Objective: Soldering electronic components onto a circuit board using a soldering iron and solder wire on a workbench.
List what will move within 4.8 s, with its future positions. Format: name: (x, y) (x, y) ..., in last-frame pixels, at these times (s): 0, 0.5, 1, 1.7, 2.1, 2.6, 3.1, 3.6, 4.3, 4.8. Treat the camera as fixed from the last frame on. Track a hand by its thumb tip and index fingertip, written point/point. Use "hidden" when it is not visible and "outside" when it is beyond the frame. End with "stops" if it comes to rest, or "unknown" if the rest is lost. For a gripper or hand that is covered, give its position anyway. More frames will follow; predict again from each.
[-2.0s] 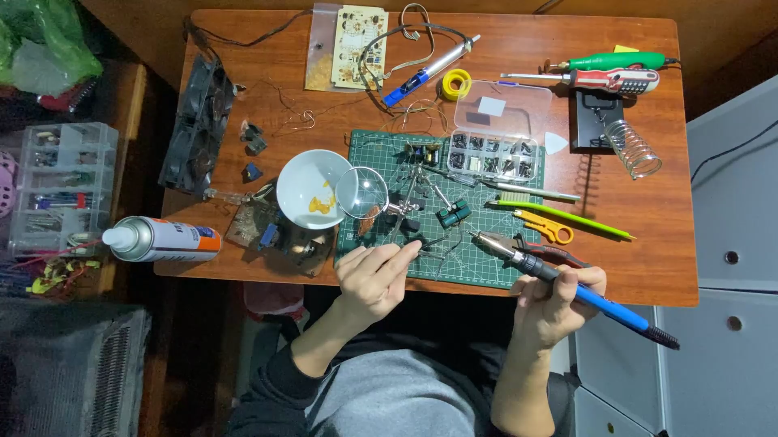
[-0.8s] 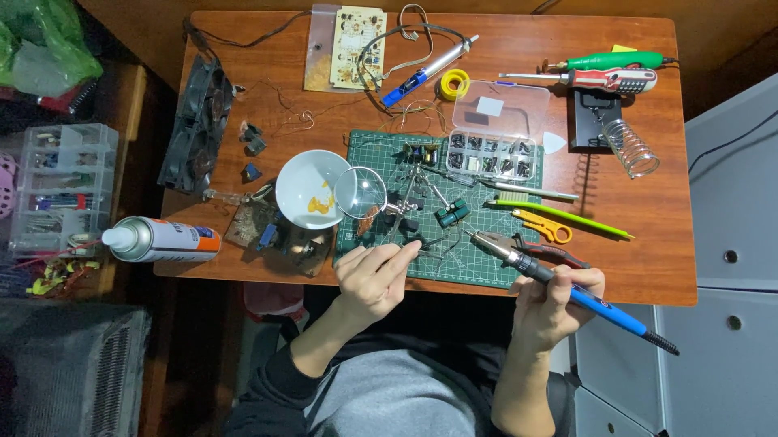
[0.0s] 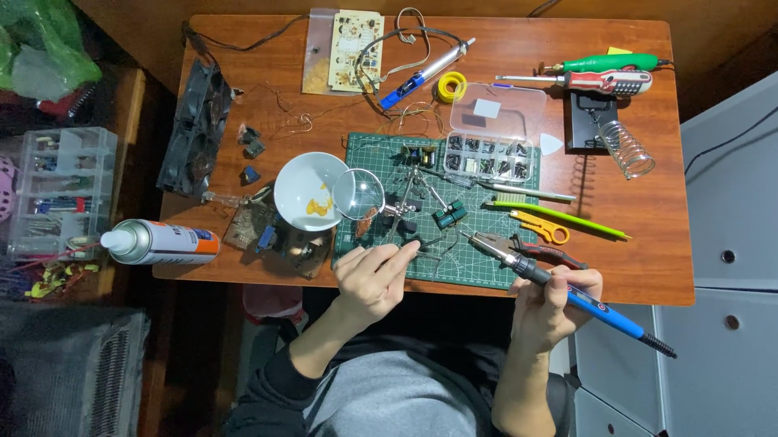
blue soldering iron: (569, 294) (568, 294) (569, 294) (567, 294) (567, 294) (566, 291) (565, 288) (566, 288) (566, 286) (546, 286)
black tweezers: (424, 245) (424, 245) (424, 245) (424, 245) (426, 244) (425, 243) (425, 244) (419, 245) (328, 237) (310, 212)
left hand: (403, 252)/(422, 245) (403, 251)/(421, 245) (404, 251)/(422, 246) (404, 251)/(422, 244) (404, 251)/(423, 244) (404, 251)/(421, 244) (404, 252)/(422, 245) (401, 252)/(414, 245) (325, 253)/(330, 246) (296, 221)/(300, 210)
right hand: (558, 275)/(558, 277) (559, 278)/(560, 277) (561, 278)/(560, 277) (558, 279)/(556, 275) (558, 281)/(558, 277) (561, 278)/(560, 274) (559, 273)/(554, 271) (563, 272)/(557, 271) (567, 270)/(557, 267) (540, 272)/(538, 276)

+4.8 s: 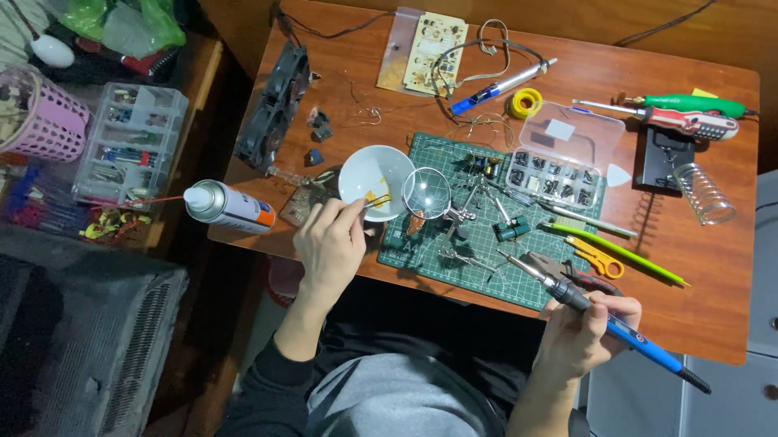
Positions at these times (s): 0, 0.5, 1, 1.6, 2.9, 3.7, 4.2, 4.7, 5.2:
blue soldering iron: (602, 318) (600, 314) (600, 315) (600, 314) (556, 315) (544, 314) (558, 314) (617, 327) (637, 336)
black tweezers: (371, 203) (373, 197) (370, 197) (374, 196) (373, 195) (375, 195) (364, 206) (456, 251) (506, 244)
left hand: (356, 209)/(363, 200) (360, 205)/(365, 193) (360, 203)/(365, 193) (362, 201)/(369, 192) (361, 202)/(369, 193) (361, 204)/(371, 192) (354, 212)/(355, 206) (431, 252)/(455, 249) (478, 245)/(504, 247)
right hand: (599, 303)/(594, 306) (597, 298)/(592, 300) (598, 298)/(593, 300) (598, 298)/(592, 301) (540, 300)/(544, 296) (525, 301)/(530, 294) (541, 299)/(546, 294) (615, 314)/(612, 314) (632, 320)/(628, 321)

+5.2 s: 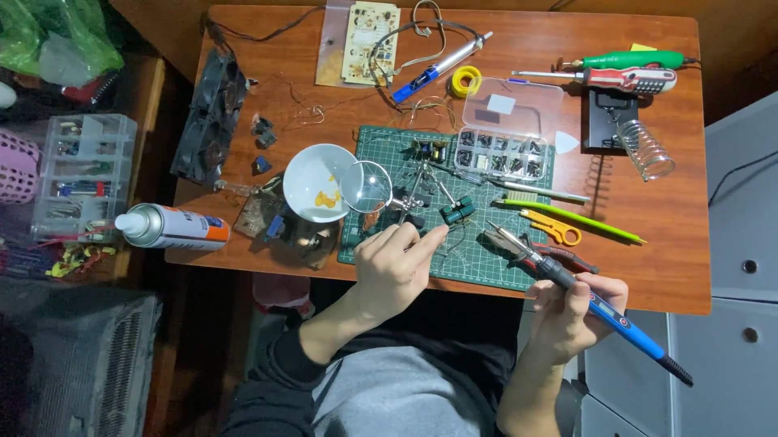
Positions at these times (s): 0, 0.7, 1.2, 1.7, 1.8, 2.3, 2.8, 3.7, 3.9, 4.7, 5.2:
black tweezers: (447, 226) (442, 227) (437, 232) (431, 237) (431, 236) (442, 233) (446, 231) (431, 240) (432, 238) (438, 232) (443, 231)
left hand: (421, 231)/(445, 230) (423, 235)/(443, 226) (418, 242)/(441, 229) (422, 247)/(434, 233) (422, 246)/(434, 232) (424, 244)/(443, 231) (422, 245)/(444, 233) (424, 251)/(432, 238) (426, 250)/(434, 238) (424, 238)/(437, 230) (431, 239)/(435, 232)
right hand: (581, 283)/(579, 285) (569, 276)/(566, 266) (566, 276)/(571, 263) (563, 279)/(569, 266) (562, 279)/(568, 268) (564, 283)/(569, 268) (562, 287)/(569, 270) (557, 285)/(558, 265) (559, 287)/(560, 265) (560, 291)/(562, 269) (556, 294)/(563, 275)

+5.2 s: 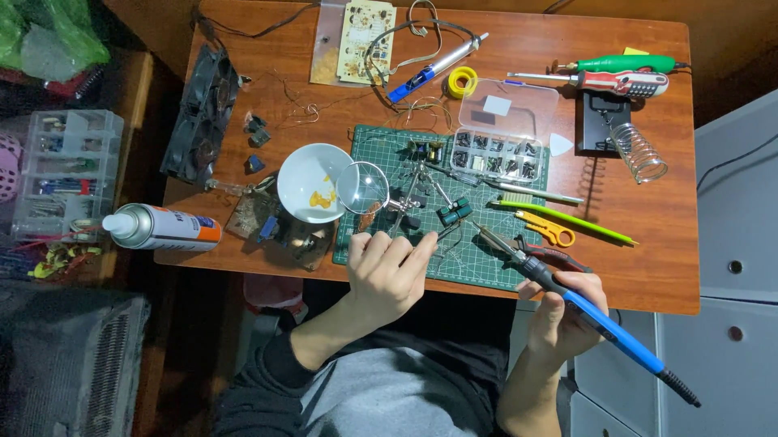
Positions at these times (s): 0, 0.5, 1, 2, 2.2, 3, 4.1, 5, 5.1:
blue soldering iron: (583, 307) (584, 299) (583, 303) (585, 306) (584, 305) (583, 275) (577, 290) stops
black tweezers: (441, 233) (442, 235) (444, 232) (439, 234) (438, 234) (431, 247) (423, 252) stops
left hand: (429, 240)/(433, 234) (429, 241)/(435, 235) (433, 239)/(437, 233) (434, 239)/(435, 233) (433, 238)/(433, 234) (423, 253)/(430, 246) (426, 262)/(425, 255) stops
right hand: (553, 296)/(559, 277) (556, 286)/(561, 270) (555, 292)/(561, 274) (557, 295)/(562, 276) (557, 295)/(561, 276) (592, 278)/(574, 258) (548, 272)/(559, 263) (534, 269)/(548, 264) (534, 269)/(546, 264)

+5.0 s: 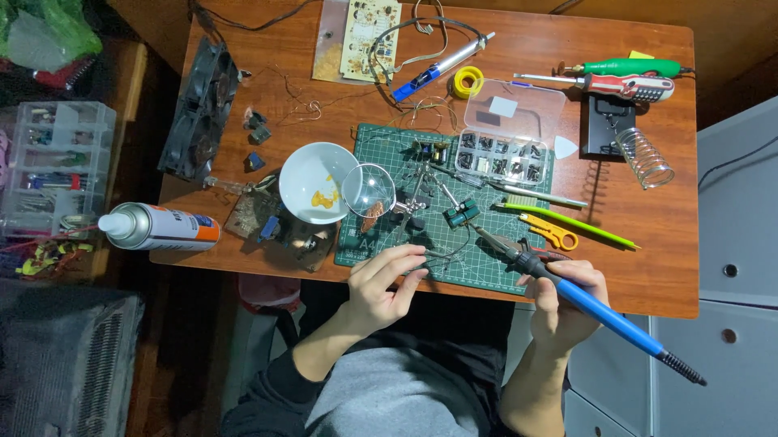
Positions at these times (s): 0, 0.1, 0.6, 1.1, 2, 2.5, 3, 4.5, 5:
blue soldering iron: (581, 299) (581, 298) (580, 299) (580, 302) (576, 301) (578, 302) (578, 303) (745, 314) (690, 316)
black tweezers: (427, 255) (426, 255) (426, 256) (427, 262) (422, 263) (424, 263) (423, 263) (417, 271) (422, 270)
left hand: (426, 267)/(427, 260) (427, 267)/(428, 260) (426, 267)/(428, 260) (429, 269)/(429, 262) (423, 269)/(425, 260) (424, 269)/(425, 262) (422, 269)/(424, 262) (415, 272)/(412, 267) (419, 274)/(419, 267)
right hand: (540, 273)/(553, 268) (540, 273)/(552, 268) (539, 274)/(551, 267) (540, 276)/(551, 270) (540, 277)/(550, 269) (534, 276)/(550, 270) (537, 274)/(550, 271) outside/(762, 330) (674, 311)/(691, 293)

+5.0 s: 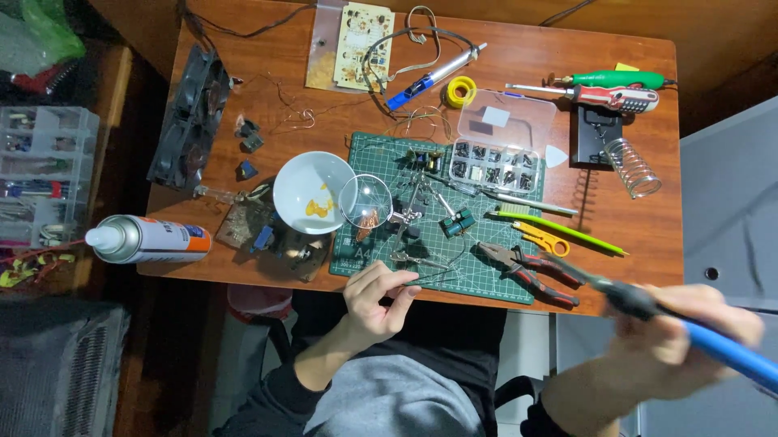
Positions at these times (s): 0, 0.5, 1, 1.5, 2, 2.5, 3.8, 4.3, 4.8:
blue soldering iron: (681, 325) (575, 301) (563, 306) (557, 304) (553, 301) (552, 299) (571, 306) (565, 302) (565, 301)
black tweezers: (419, 280) (416, 272) (418, 262) (418, 257) (418, 255) (418, 256) stops
left hand: (417, 285)/(416, 278) (414, 276)/(410, 270) (415, 270)/(409, 260) (408, 262)/(407, 251) (407, 261)/(406, 251) (409, 262)/(407, 252) (406, 260)/(404, 253) stops
right hand: (667, 321)/(681, 302) (532, 278)/(544, 266) (527, 283)/(540, 270) (518, 284)/(528, 270) (514, 281)/(526, 268) (514, 279)/(524, 266) (546, 289)/(552, 277) (540, 284)/(543, 272) (541, 284)/(547, 272)

